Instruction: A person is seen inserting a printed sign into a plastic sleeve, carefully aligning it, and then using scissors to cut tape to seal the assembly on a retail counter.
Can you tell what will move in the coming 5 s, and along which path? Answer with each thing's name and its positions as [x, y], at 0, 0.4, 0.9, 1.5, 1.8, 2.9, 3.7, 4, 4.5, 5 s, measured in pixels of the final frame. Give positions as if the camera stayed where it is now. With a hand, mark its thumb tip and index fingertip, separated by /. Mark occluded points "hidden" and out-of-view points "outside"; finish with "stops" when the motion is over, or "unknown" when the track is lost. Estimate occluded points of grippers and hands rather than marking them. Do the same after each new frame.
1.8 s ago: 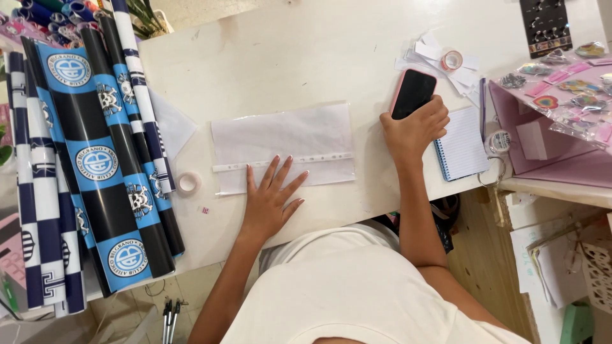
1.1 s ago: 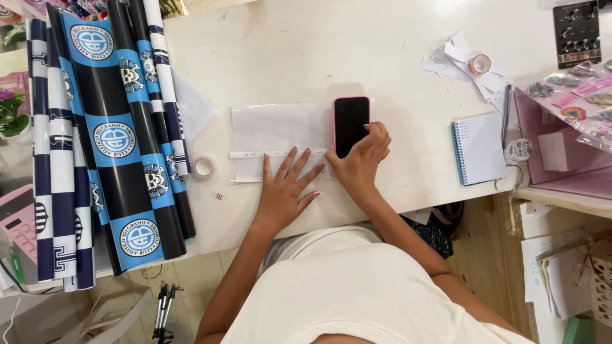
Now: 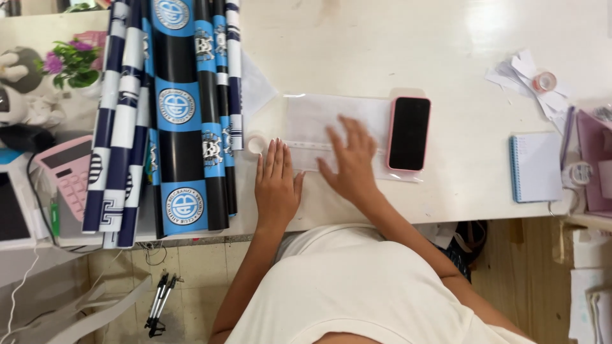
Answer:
clear tape roll: [255, 145] [256, 143] [316, 145] [366, 135] [369, 128] [370, 121] [379, 119] [368, 121] [373, 125] [379, 134]
left hand: [304, 171]/[288, 147] [256, 154]/[253, 146] [302, 154]/[306, 147] [366, 147]/[362, 114] [389, 148]/[386, 97] [394, 132]/[391, 87] [389, 132]/[385, 83] [373, 126]/[374, 85] [386, 137]/[387, 118] [400, 160]/[387, 102]
right hand: [321, 161]/[327, 129] [293, 160]/[286, 140] [321, 149]/[320, 129] [386, 139]/[384, 136] [373, 155]/[370, 144] [396, 144]/[372, 119] [394, 125]/[394, 104] [385, 134]/[392, 108] [391, 144]/[426, 118] [387, 160]/[413, 108]

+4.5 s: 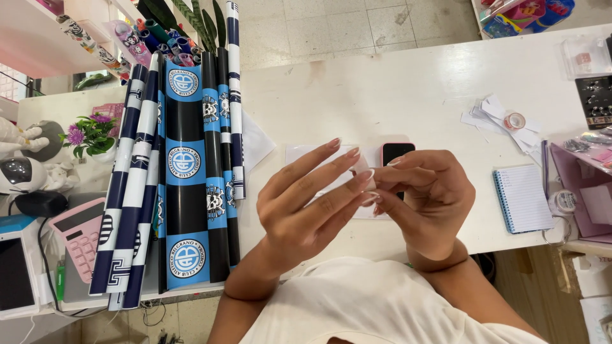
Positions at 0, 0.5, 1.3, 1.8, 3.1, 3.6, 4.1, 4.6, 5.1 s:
clear tape roll: [361, 174] [368, 181] [366, 189] [375, 184] [372, 177] [370, 180] [377, 178] [374, 182] [379, 187]
left hand: [370, 189]/[368, 175] [382, 208]/[366, 161] [377, 206]/[362, 158] [390, 204]/[375, 174] [362, 198]/[369, 195] [368, 186]/[367, 174] [363, 182]/[375, 168] [365, 178]/[362, 164] [368, 188]/[369, 171]
right hand: [377, 192]/[402, 170] [374, 207]/[390, 161] [371, 211]/[400, 202] [385, 194]/[386, 181] [377, 201]/[374, 187] [375, 197]/[375, 189] [390, 194]/[374, 181] [386, 198]/[368, 187] [385, 195]/[380, 195]

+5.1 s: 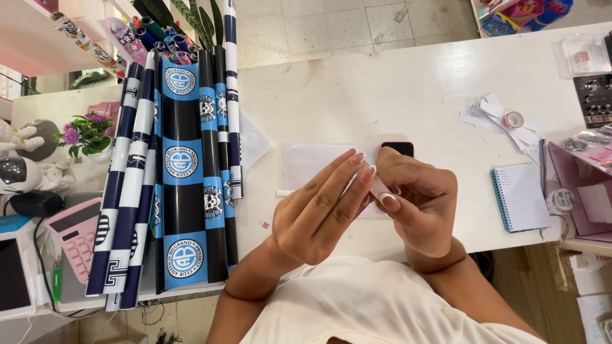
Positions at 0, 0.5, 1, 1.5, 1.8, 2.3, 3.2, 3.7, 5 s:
clear tape roll: [379, 187] [375, 186] [376, 187] [377, 186] [377, 188] [374, 181] [377, 174] [373, 181] [374, 183]
left hand: [368, 189]/[368, 171] [364, 181]/[364, 169] [364, 182]/[367, 169] [359, 181]/[368, 171] [361, 185]/[368, 171] [367, 179]/[364, 162] [368, 183]/[380, 181] [381, 196]/[369, 166] [379, 188]/[365, 162]
right hand: [385, 196]/[380, 195] [384, 200]/[369, 188] [389, 199]/[371, 189] [387, 199]/[373, 188] [389, 202]/[374, 191] [389, 196]/[369, 185] [377, 193]/[382, 169] [378, 201]/[383, 185] [388, 204]/[375, 195]

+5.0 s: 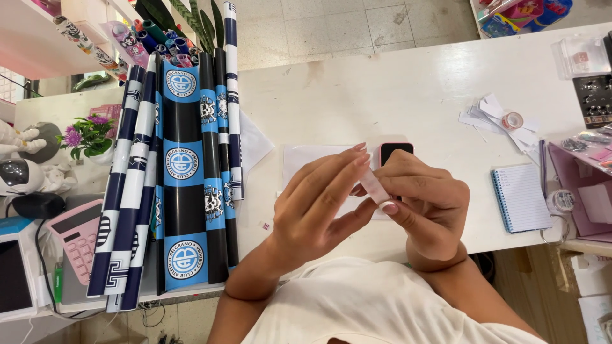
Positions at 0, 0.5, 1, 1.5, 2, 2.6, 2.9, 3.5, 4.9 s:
clear tape roll: [372, 183] [369, 182] [370, 184] [377, 187] [389, 196] [382, 195] [378, 191] [376, 191] [373, 192]
left hand: [377, 188]/[363, 163] [378, 191]/[357, 157] [381, 196]/[363, 165] [387, 201]/[373, 174] [382, 193]/[392, 198] [381, 197]/[375, 180] [378, 191]/[369, 177] [376, 194]/[366, 179] [370, 199]/[362, 181]
right hand: [386, 204]/[373, 195] [389, 206]/[370, 192] [387, 205]/[368, 193] [390, 203]/[373, 185] [400, 212]/[391, 206] [394, 212]/[385, 201] [396, 209]/[379, 189] [393, 211]/[378, 191] [386, 212]/[375, 190]

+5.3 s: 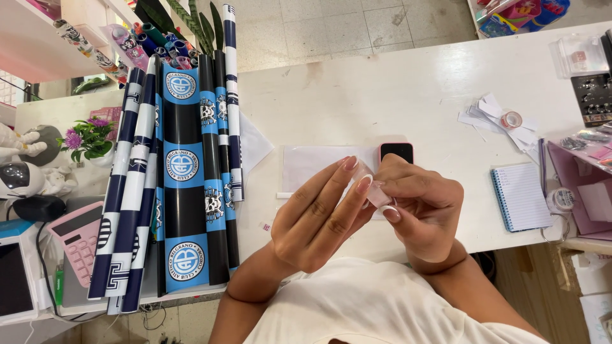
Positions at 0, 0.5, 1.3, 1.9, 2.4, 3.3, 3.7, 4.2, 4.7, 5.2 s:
clear tape roll: [374, 191] [372, 191] [376, 193] [374, 190] [376, 193] [394, 192] [380, 189] [382, 186] [380, 184] [378, 179]
left hand: [372, 197]/[363, 179] [375, 192]/[359, 175] [378, 200]/[363, 178] [378, 195]/[359, 175] [378, 196]/[363, 181] [397, 193]/[388, 181] [386, 191]/[368, 171] [383, 186]/[372, 166] [378, 195]/[373, 172] [377, 184]/[369, 162]
right hand: [388, 211]/[379, 195] [386, 211]/[377, 189] [391, 211]/[385, 196] [383, 213]/[384, 188] [385, 214]/[385, 195] [414, 188]/[412, 202] [392, 201]/[388, 191] [396, 197]/[388, 186] [387, 195]/[387, 190] [394, 203]/[389, 185]

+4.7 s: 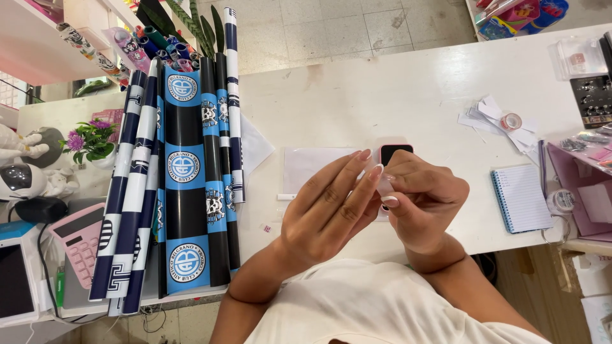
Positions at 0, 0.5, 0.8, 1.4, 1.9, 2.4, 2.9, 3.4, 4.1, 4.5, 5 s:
clear tape roll: [382, 183] [380, 177] [384, 182] [373, 179] [378, 185] [376, 180] [385, 182] [376, 174] [360, 164] [357, 167] [345, 177]
left hand: [381, 193]/[376, 169] [380, 182]/[371, 159] [384, 192]/[379, 169] [373, 188]/[365, 162] [378, 195]/[375, 171] [372, 185]/[369, 162] [384, 199]/[383, 174] [383, 188]/[374, 156] [353, 178]/[353, 182] [340, 182]/[341, 183] [322, 171]/[325, 175]
right hand: [389, 193]/[389, 188] [397, 201]/[391, 183] [391, 192]/[402, 192] [377, 196]/[373, 189] [379, 186]/[391, 198] [376, 196]/[375, 189] [382, 186]/[403, 200] [413, 187]/[378, 180] [379, 193]/[364, 178] [364, 193]/[363, 181] [348, 194]/[344, 184]

